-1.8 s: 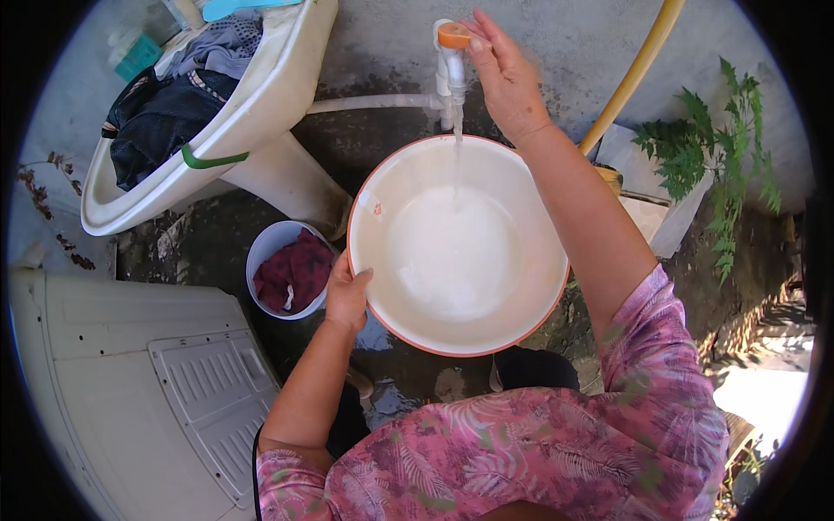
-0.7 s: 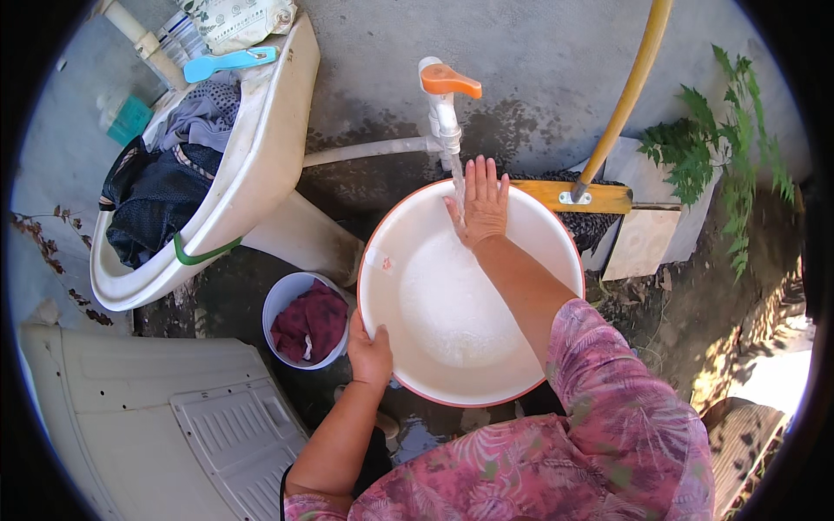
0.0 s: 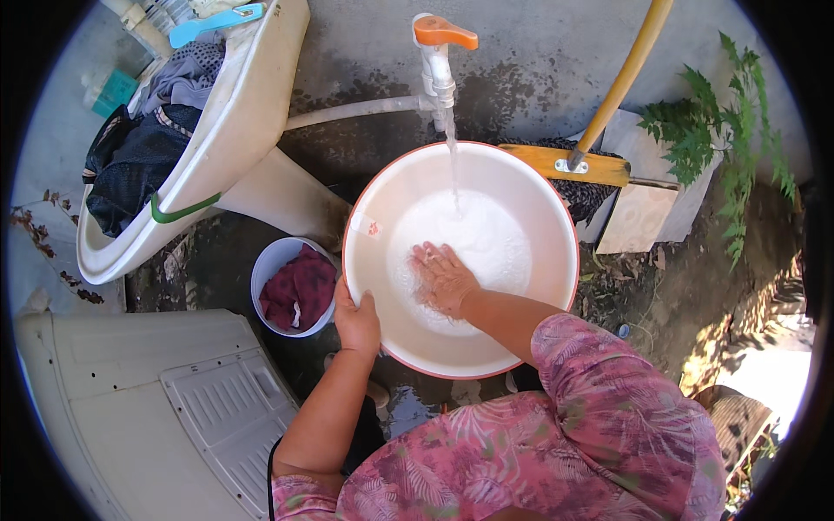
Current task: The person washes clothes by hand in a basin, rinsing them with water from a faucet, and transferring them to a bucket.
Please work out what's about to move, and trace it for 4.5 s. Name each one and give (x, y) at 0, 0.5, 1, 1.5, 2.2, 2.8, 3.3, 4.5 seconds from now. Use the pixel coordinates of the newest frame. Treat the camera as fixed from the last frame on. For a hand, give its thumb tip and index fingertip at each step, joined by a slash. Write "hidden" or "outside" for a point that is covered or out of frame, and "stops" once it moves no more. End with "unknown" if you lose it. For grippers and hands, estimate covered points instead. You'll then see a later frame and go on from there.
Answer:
orange basin with white interior: (460, 259) (462, 258) (465, 257) (467, 256) (384, 244) (401, 233) (441, 249) (439, 251)
orange faucet handle: (444, 33) (444, 33) (430, 43) (433, 37) (433, 37) (433, 37) (433, 37) (447, 31)
right hand: (420, 291)/(414, 259) (464, 196)/(470, 170) (439, 85)/(447, 32) (570, 243)/(578, 235) (312, 192)/(349, 203) (410, 201)/(442, 223) (565, 242)/(569, 253) (499, 26)/(488, 13)

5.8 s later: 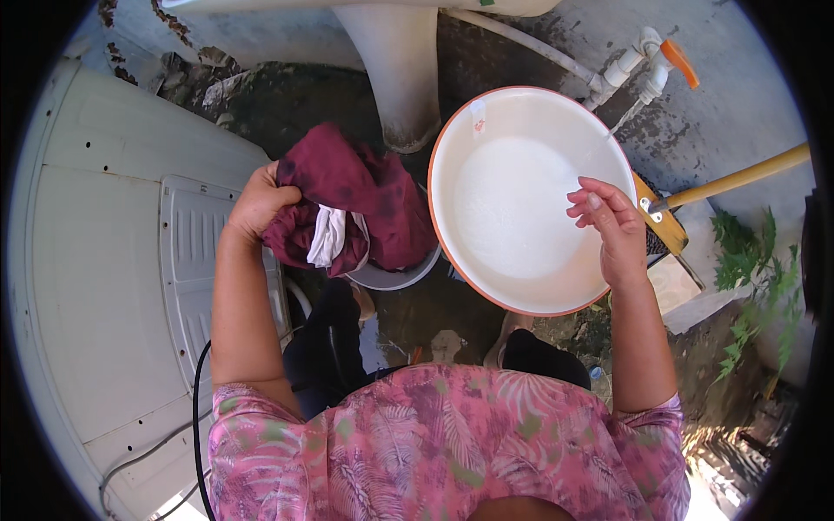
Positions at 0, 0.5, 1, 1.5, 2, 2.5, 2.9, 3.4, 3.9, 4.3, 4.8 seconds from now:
white bucket with blue label: (391, 260) (391, 260) (391, 260) (391, 260) (391, 260) (391, 260) (391, 260) (391, 260) (380, 231) (381, 229) (389, 228)
maroon garment with white lining: (349, 206) (593, 203) (548, 207) (535, 205) (535, 205) (534, 204) (514, 238) stops
black and white clothes bundle: hidden hidden (393, 230) (393, 230) (394, 233) (384, 232) (416, 252) (683, 212) (583, 179) (587, 184) (565, 184)
left hand: (300, 194)/(314, 174) (537, 218)/(593, 126) (440, 153)/(431, 178) (375, 246)/(379, 229) (388, 277)/(398, 263) (373, 208)/(382, 202) (411, 164)/(431, 130) (451, 228)/(454, 81) (343, 255)/(341, 256) (359, 259)/(353, 260) (372, 268)/(366, 269)
right hand: (594, 198)/(584, 181) (618, 223)/(641, 151) (577, 241)/(595, 177) (532, 250)/(532, 187) unknown

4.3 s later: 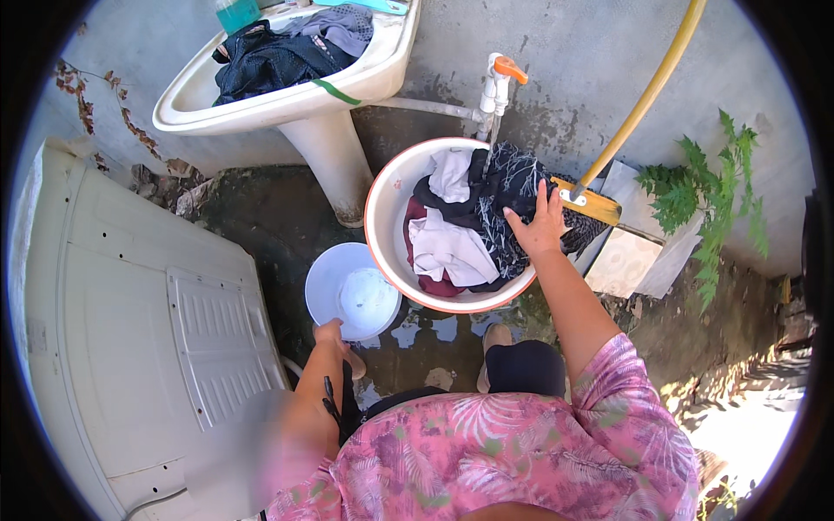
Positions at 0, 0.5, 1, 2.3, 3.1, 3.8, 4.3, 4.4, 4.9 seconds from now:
white bucket with blue label: (353, 292) (361, 292) (348, 280) (287, 283) (489, 267) (635, 248) (593, 211) (579, 190) (550, 171)
black and white clothes bundle: (493, 199) (473, 206) (471, 215) (467, 206) stops
left hand: (341, 320)/(336, 324) (355, 328)/(350, 332) (338, 320)/(339, 323) (256, 352)/(251, 341) (367, 448)/(335, 394) (110, 369)/(115, 352) (158, 423)/(158, 402) (170, 433)/(169, 416) (178, 434)/(175, 421)
right hand: (508, 215)/(542, 183) (472, 238)/(474, 209) (480, 238)/(487, 216) (520, 287)/(520, 270) (592, 355)/(576, 312) (701, 256)/(693, 260) (642, 141)/(644, 159) (617, 111)/(624, 131) (581, 74)/(590, 98)

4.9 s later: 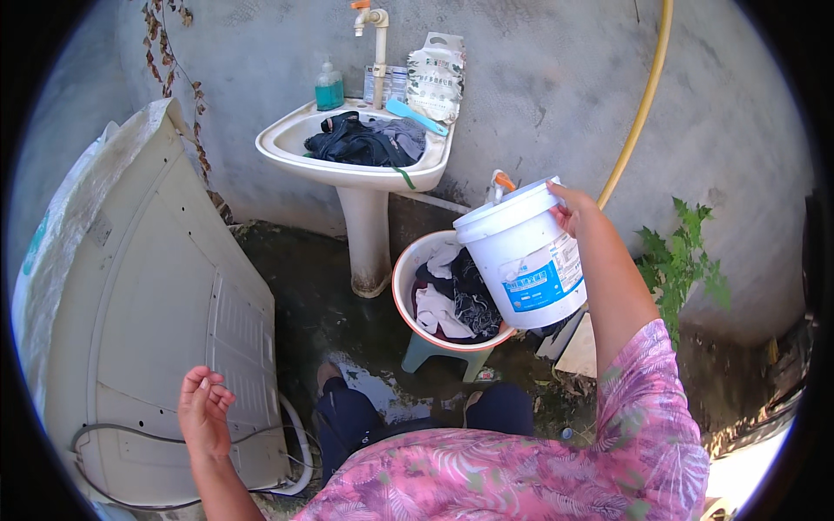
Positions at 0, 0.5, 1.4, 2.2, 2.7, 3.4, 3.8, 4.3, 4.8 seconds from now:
white bucket with blue label: (524, 254) (501, 252) (502, 257) (562, 290) (613, 351) (601, 383) (588, 417) (616, 415) (598, 425)
left hand: (202, 381)/(202, 371) (202, 387)/(201, 378) (189, 386)/(188, 375) (193, 386)/(193, 372) (197, 363)/(202, 343) (206, 366)/(211, 345) (204, 388)/(204, 368) (204, 396)/(203, 378) (206, 396)/(206, 378)
right hand: (545, 182)/(551, 198) (543, 188)/(543, 201) (548, 190)/(548, 204) (633, 273)/(622, 289) (651, 373)/(649, 369) (640, 402)/(637, 404) (597, 398)/(603, 407) (586, 402)/(605, 399) (621, 393)/(623, 405)

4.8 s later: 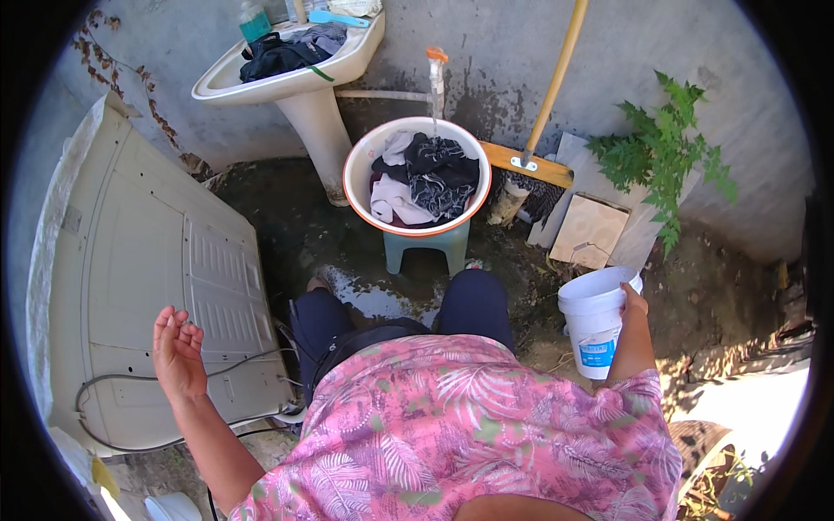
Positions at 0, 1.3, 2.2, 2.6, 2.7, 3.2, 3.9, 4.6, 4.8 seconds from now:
white bucket with blue label: (597, 320) (488, 132) (484, 124) (473, 123) stops
left hand: (165, 321)/(167, 307) (161, 355)/(160, 345) (143, 377)/(141, 370) (145, 382)/(144, 373) (146, 380)/(145, 371) (148, 374)/(147, 365) (150, 373)/(149, 363) stops
right hand: (619, 284)/(623, 298) (519, 72)/(532, 89) (486, 57)/(501, 71) (479, 63)/(497, 79) stops

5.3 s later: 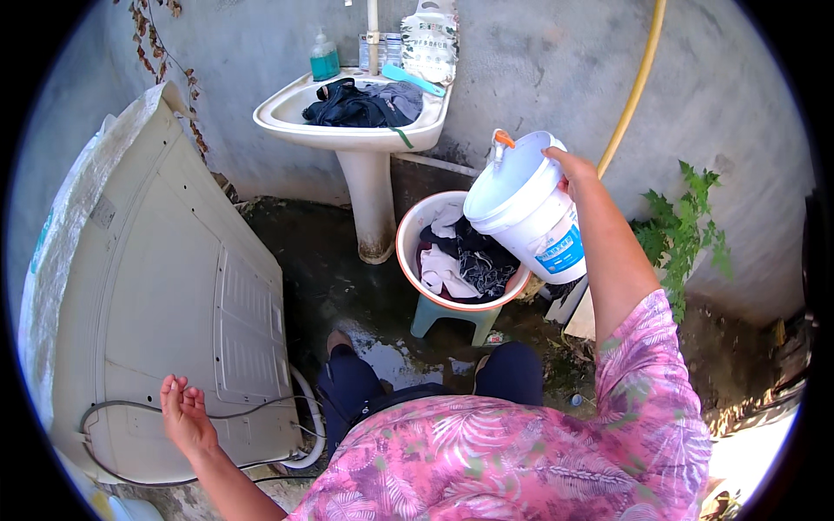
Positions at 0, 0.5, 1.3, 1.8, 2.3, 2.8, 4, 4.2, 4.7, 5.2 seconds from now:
white bucket with blue label: (528, 206) (528, 205) (535, 195) (537, 194) (537, 198) (553, 226) (477, 274) (478, 282) (496, 297) (492, 305)
grey patterned cloth: (399, 99) (399, 99) (399, 99) (406, 84) (520, 83) (575, 171) (455, 299) (455, 299) (434, 288) (440, 283)
left hand: (171, 384)/(169, 375) (207, 279)/(205, 272) (404, 110)/(411, 90) (400, 59)/(397, 60) (533, 38)/(534, 37) (581, 144)/(581, 140) (396, 248)/(389, 230) (403, 252)/(396, 231) (425, 265)/(422, 240) (425, 272)/(425, 244)
right hand: (542, 150)/(553, 163) (542, 149)/(552, 161) (547, 155)/(556, 168) (544, 153)/(554, 167) (551, 157)/(559, 170) (592, 174)/(595, 188) (547, 317)/(532, 302) (542, 332)/(531, 325) (448, 326)/(430, 313) (435, 272)/(429, 260)

